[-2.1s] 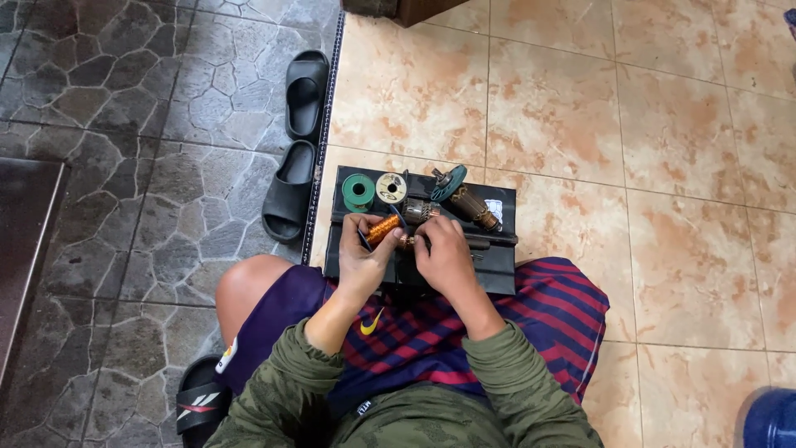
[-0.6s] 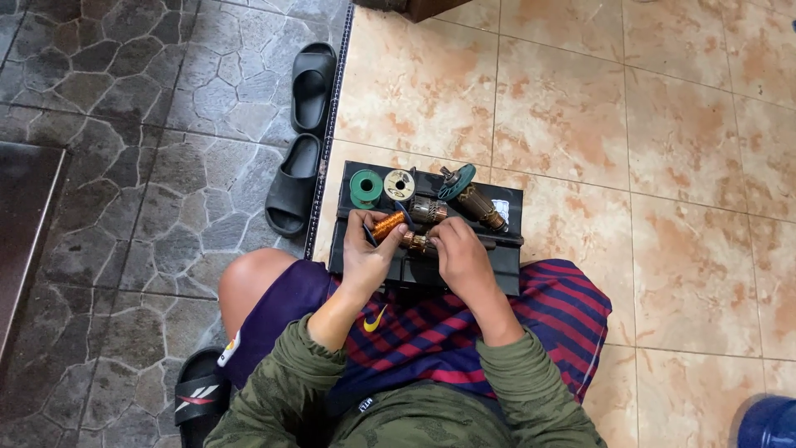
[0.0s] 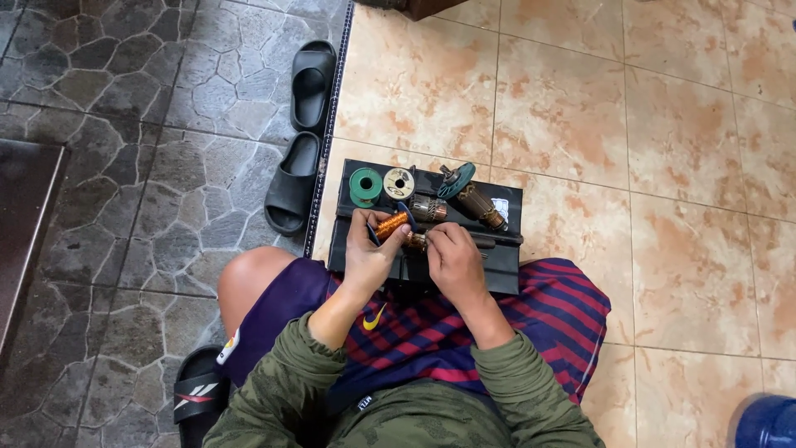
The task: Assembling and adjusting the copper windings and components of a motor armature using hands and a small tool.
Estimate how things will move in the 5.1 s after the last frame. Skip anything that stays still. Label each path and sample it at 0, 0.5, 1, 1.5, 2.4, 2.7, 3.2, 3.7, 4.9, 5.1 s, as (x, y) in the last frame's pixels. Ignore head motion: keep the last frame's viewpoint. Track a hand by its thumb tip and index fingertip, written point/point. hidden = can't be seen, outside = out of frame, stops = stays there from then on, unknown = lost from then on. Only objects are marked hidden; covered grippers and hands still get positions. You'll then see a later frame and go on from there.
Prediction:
blue spool of copper wire: (391, 225) (380, 220) (387, 223) (385, 223) (387, 224) (388, 224) (398, 227) (394, 228) (373, 222) (371, 223)
left hand: (409, 228)/(380, 230) (394, 217)/(365, 225) (404, 224)/(374, 228) (403, 224)/(376, 229) (403, 225)/(373, 230) (405, 223)/(374, 228) (412, 231)/(381, 232) (410, 231)/(378, 233) (383, 221)/(358, 223) (373, 221)/(356, 221)
right hand: (431, 238)/(425, 238) (426, 244)/(434, 240) (423, 243)/(430, 235) (430, 231)/(425, 235) (434, 253)/(433, 252) (432, 253)/(426, 251) (448, 254)/(445, 252) (451, 236)/(451, 233) (461, 240)/(457, 234) (464, 229)/(462, 225)

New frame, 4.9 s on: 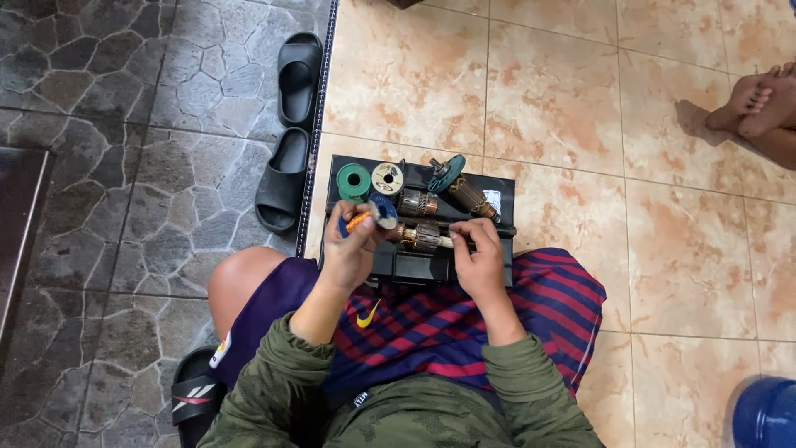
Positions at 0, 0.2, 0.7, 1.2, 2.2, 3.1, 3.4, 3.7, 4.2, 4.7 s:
right hand: (455, 233)/(451, 228) (458, 223)/(455, 219) (440, 220)/(431, 223) (436, 223)/(431, 222) (449, 240)/(452, 219) (507, 244)/(524, 212) (480, 247)/(498, 210) (479, 223)/(485, 226) (436, 241)/(437, 235) (427, 239)/(425, 237)

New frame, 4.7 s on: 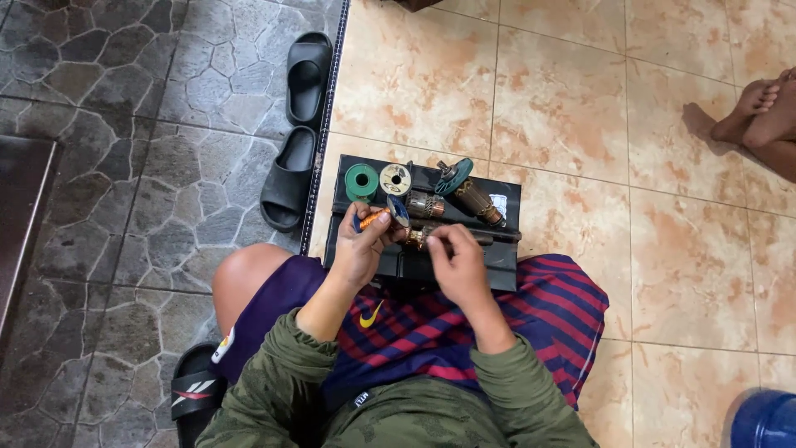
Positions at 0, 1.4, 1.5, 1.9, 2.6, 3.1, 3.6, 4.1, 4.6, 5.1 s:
right hand: (432, 240)/(430, 239) (430, 237)/(425, 230) (432, 233)/(428, 227) (465, 228)/(463, 223) (443, 251)/(446, 236) (433, 234)/(435, 234) (472, 234)/(464, 231) (445, 256)/(454, 239) (430, 232)/(430, 233) (433, 240)/(432, 239)

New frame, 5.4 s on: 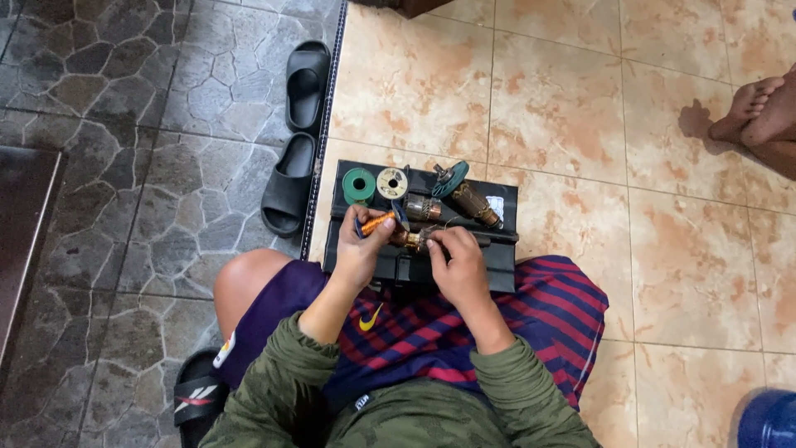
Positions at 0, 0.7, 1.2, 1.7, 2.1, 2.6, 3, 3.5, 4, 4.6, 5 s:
left hand: (389, 221)/(365, 223) (405, 227)/(375, 226) stops
right hand: (430, 241)/(429, 238) (433, 247)/(433, 246) (476, 240)/(478, 233) (444, 247)/(446, 236) (428, 243)/(429, 234) (500, 232)/(515, 225) (449, 246)/(452, 237) (439, 243)/(441, 235) (433, 246)/(434, 243) (426, 246)/(424, 245) (467, 236)/(468, 235)

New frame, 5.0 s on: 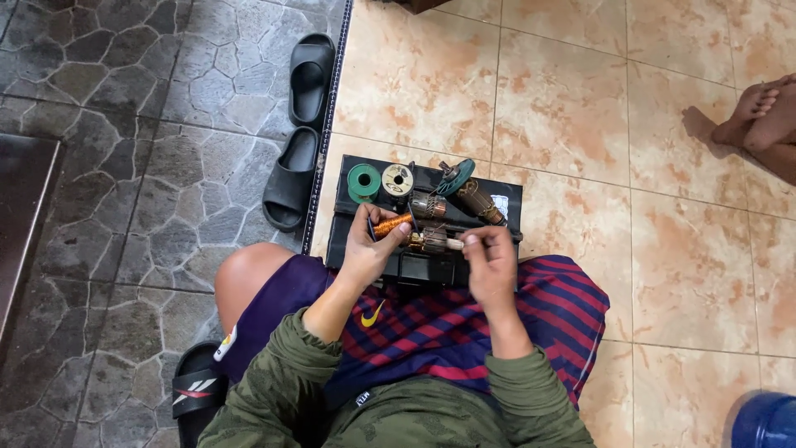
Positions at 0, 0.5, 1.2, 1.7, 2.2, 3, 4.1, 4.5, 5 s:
right hand: (471, 236)/(472, 235) (453, 247)/(463, 229) (439, 242)/(437, 240) (461, 238)/(456, 235) (456, 246)/(460, 235) (437, 237)/(439, 239) (442, 245)/(447, 236) (431, 237)/(429, 235) (487, 235)/(484, 231)

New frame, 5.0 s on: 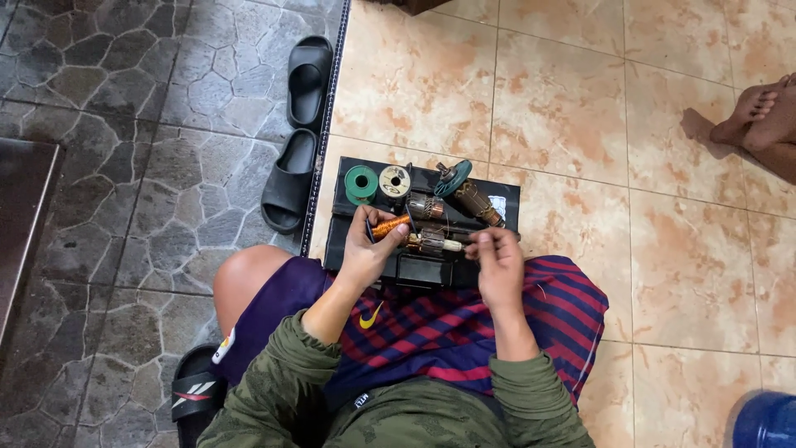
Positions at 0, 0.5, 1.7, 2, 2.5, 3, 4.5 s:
right hand: (486, 235)/(483, 232) (450, 249)/(451, 248) (444, 256)/(451, 249) (447, 241)/(445, 241) (445, 248)/(441, 248) (436, 250)/(432, 249) (444, 240)/(441, 238)

